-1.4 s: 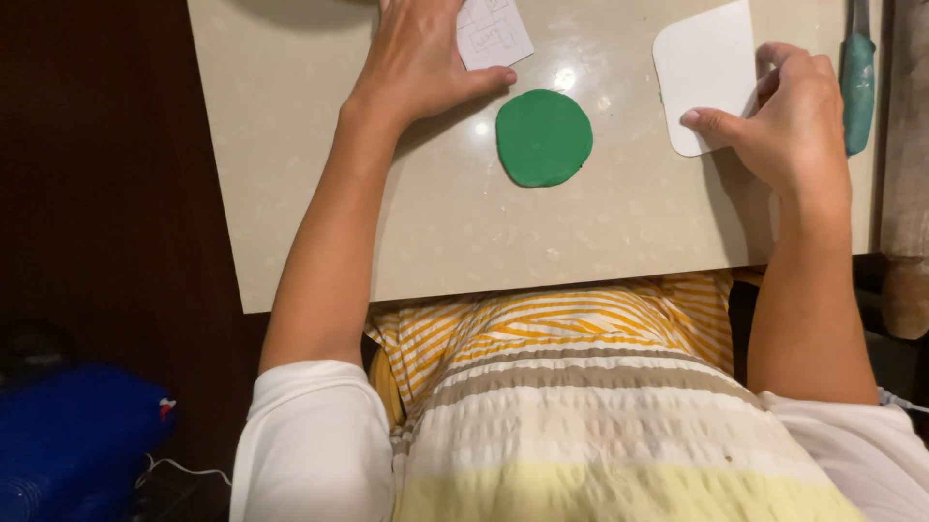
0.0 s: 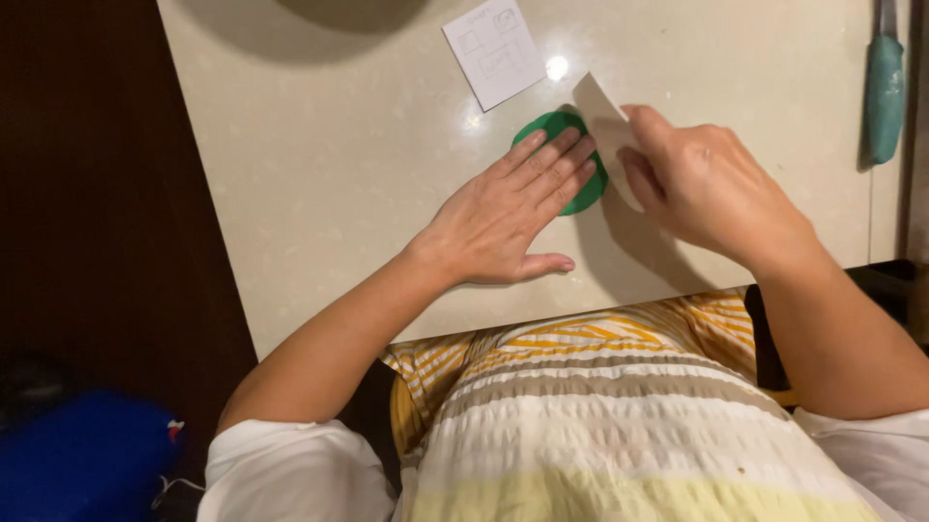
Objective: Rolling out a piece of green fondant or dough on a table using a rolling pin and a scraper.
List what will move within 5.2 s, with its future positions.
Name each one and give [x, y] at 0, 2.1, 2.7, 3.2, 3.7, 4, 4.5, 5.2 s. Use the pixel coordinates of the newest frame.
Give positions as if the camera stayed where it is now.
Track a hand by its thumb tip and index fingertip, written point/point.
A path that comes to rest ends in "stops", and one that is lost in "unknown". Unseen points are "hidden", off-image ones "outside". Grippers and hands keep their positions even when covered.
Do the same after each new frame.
green fondant piece: [559, 162] [548, 163] [523, 167] [523, 165] [523, 166] [518, 160] [516, 167] [516, 173]
white plastic dough scraper: [611, 141] [774, 82] [622, 123] [568, 144] [572, 135] [660, 102] [605, 215] [554, 226]
left hand: [573, 271]/[585, 161] [653, 211]/[656, 188] [556, 229]/[547, 158] [591, 260]/[545, 163] [593, 261]/[546, 161] [565, 231]/[521, 136] [510, 240]/[548, 168] [530, 296]/[553, 173]
right hand: [628, 160]/[628, 119] [810, 92]/[845, 56] [639, 132]/[653, 76] [590, 168]/[585, 127] [591, 149]/[594, 106] [681, 124]/[693, 90] [620, 211]/[603, 210] [566, 221]/[554, 222]

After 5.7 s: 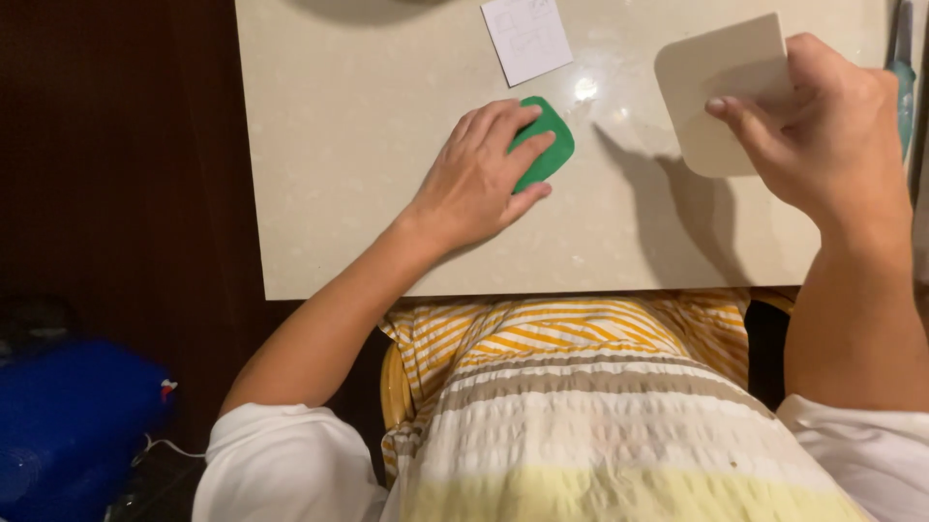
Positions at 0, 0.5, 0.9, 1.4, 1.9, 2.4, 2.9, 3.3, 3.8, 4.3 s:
green fondant piece: [534, 144] [567, 147] [565, 146] [564, 154] [586, 126] [588, 123] [592, 135] [605, 156] stops
white plastic dough scraper: [724, 97] [661, 109] [593, 107] [626, 108] [645, 61] [614, 76] [665, 78] [747, 85] [619, 94] [612, 110]
left hand: [543, 200]/[548, 134] [580, 231]/[577, 150] [609, 243]/[582, 141] [602, 231]/[583, 143] [605, 233]/[618, 145] [609, 237]/[612, 133] [601, 229]/[614, 136] [597, 200]/[618, 85] [630, 277]/[630, 174] [628, 277]/[630, 175]
right hand: [733, 108]/[767, 88] [666, 109]/[695, 74] [611, 115]/[626, 91] [637, 104]/[651, 76] [660, 59]/[681, 34] [631, 85]/[644, 84] [665, 72]/[697, 63] [754, 72]/[781, 60] [640, 98]/[636, 76] [635, 115]/[625, 108]

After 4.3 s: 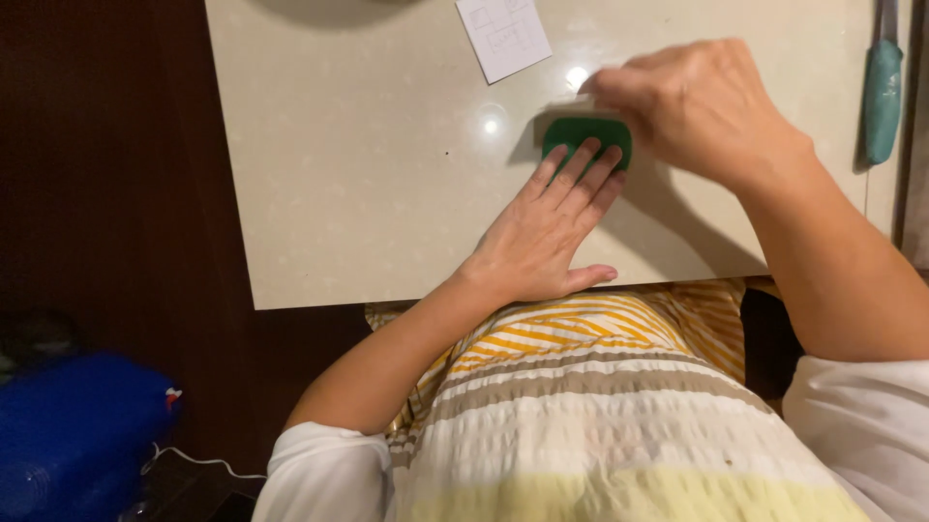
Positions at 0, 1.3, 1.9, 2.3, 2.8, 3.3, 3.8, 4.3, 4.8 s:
green fondant piece: [586, 149] [593, 166] [592, 157] [589, 163] [580, 172] [582, 169] [582, 169] stops
white plastic dough scraper: [595, 106] [661, 107] [607, 124] [656, 91] [583, 142] [579, 133] [634, 52] [632, 226] [619, 223]
left hand: [617, 274]/[616, 171] [614, 209]/[587, 111] [583, 271]/[618, 181] [596, 269]/[630, 185] [632, 272]/[640, 173] [634, 271]/[642, 174] [630, 270]/[641, 180] [571, 248]/[621, 165] [555, 290]/[617, 162]
right hand: [619, 110]/[608, 103] [668, 111]/[689, 93] [630, 144]/[637, 124] [663, 93]/[675, 75] [621, 139]/[594, 133] [620, 135]/[587, 128] [697, 68]/[656, 66] [661, 229]/[636, 220] [630, 217]/[620, 216]

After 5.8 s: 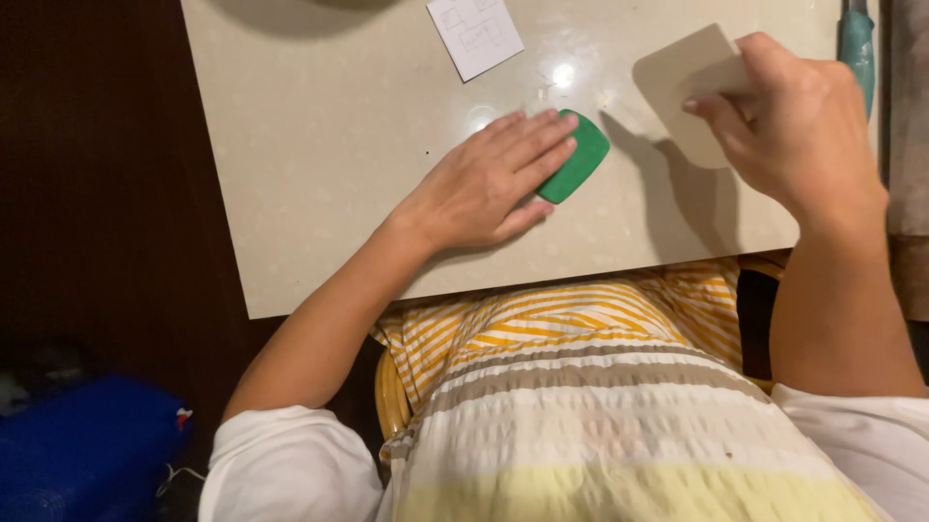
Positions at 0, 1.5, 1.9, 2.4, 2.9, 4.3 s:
green fondant piece: [569, 155] [536, 162] [560, 167] stops
white plastic dough scraper: [697, 96] [733, 139] [668, 127] [606, 122] [635, 189] [580, 211]
left hand: [545, 208]/[573, 134] [524, 201]/[533, 110] [576, 234]/[554, 145] [579, 282]/[574, 175] [563, 272]/[564, 170] [542, 277]/[568, 148]
right hand: [690, 96]/[744, 89] [729, 134]/[771, 120] [666, 126]/[695, 91] [605, 145]/[607, 113] [684, 170]/[662, 163] [597, 208]/[582, 208]

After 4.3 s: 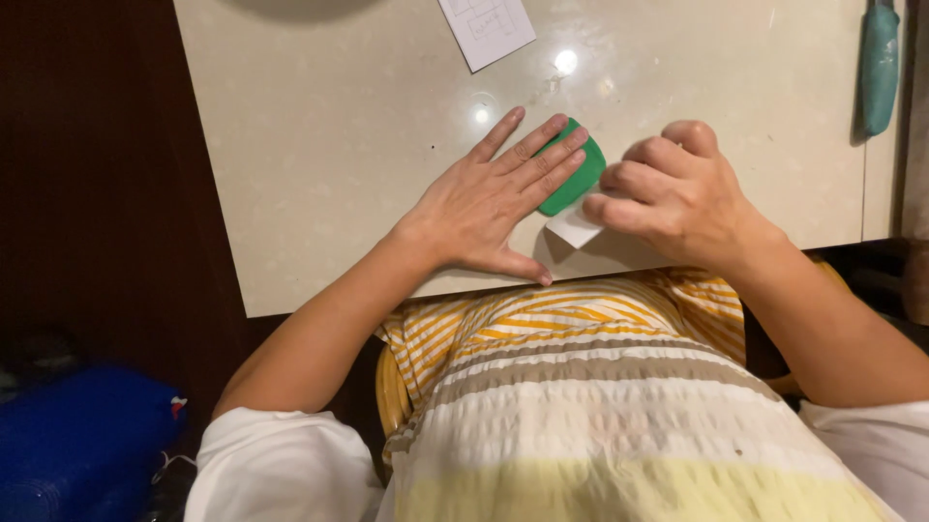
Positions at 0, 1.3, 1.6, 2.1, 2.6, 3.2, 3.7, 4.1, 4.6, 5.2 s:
green fondant piece: [563, 167] [561, 155] [550, 164] [548, 162] [560, 160] [555, 151] [555, 147] [558, 151] [553, 151] [542, 149]
white plastic dough scraper: [589, 213] [600, 115] [534, 137] [535, 135] [759, 122] [575, 202] [582, 202] [583, 197] [717, 113] [585, 125]
left hand: [548, 280]/[578, 148] [582, 281]/[585, 166] [625, 273]/[621, 162] [621, 263]/[608, 155] [556, 214]/[592, 125] [558, 164]/[593, 105] [561, 164]/[596, 104] [562, 163]/[598, 105] [551, 192]/[577, 116] [552, 250]/[573, 169]
right hand: [607, 210]/[592, 210] [614, 126]/[623, 102] [570, 125]/[544, 123] [577, 124]/[545, 124] [777, 124]/[769, 123] [587, 199]/[574, 197] [597, 190]/[580, 192] [610, 185]/[595, 186] [697, 124]/[724, 117] [606, 119]/[614, 105]

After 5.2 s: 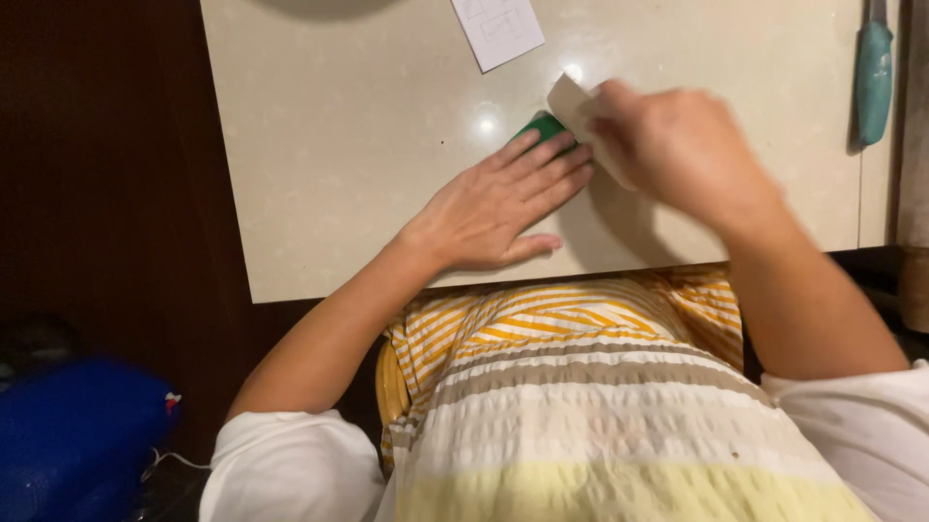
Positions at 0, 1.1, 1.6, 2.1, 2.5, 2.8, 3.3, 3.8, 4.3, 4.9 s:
green fondant piece: [550, 148] [552, 143] [567, 162] [548, 177] [581, 160] [580, 160] [574, 69] [528, 162] [541, 149] [559, 150]
white plastic dough scraper: [592, 126] [716, 67] stops
left hand: [556, 246]/[579, 168] [546, 128]/[550, 116] [560, 129]/[567, 132] [513, 135]/[526, 121] [423, 147]/[424, 122] [462, 218]/[441, 139] [467, 213]/[439, 131] [414, 162]/[372, 89] [509, 206]/[521, 150] [522, 128]/[521, 81]
right hand: [613, 121]/[620, 108] [592, 145]/[587, 88] [597, 128]/[593, 127] [577, 236]/[574, 184] [551, 261]/[524, 185] [545, 239]/[527, 161] [538, 179]/[540, 88] [511, 242]/[489, 154] [564, 193]/[543, 173] [680, 93]/[683, 46]

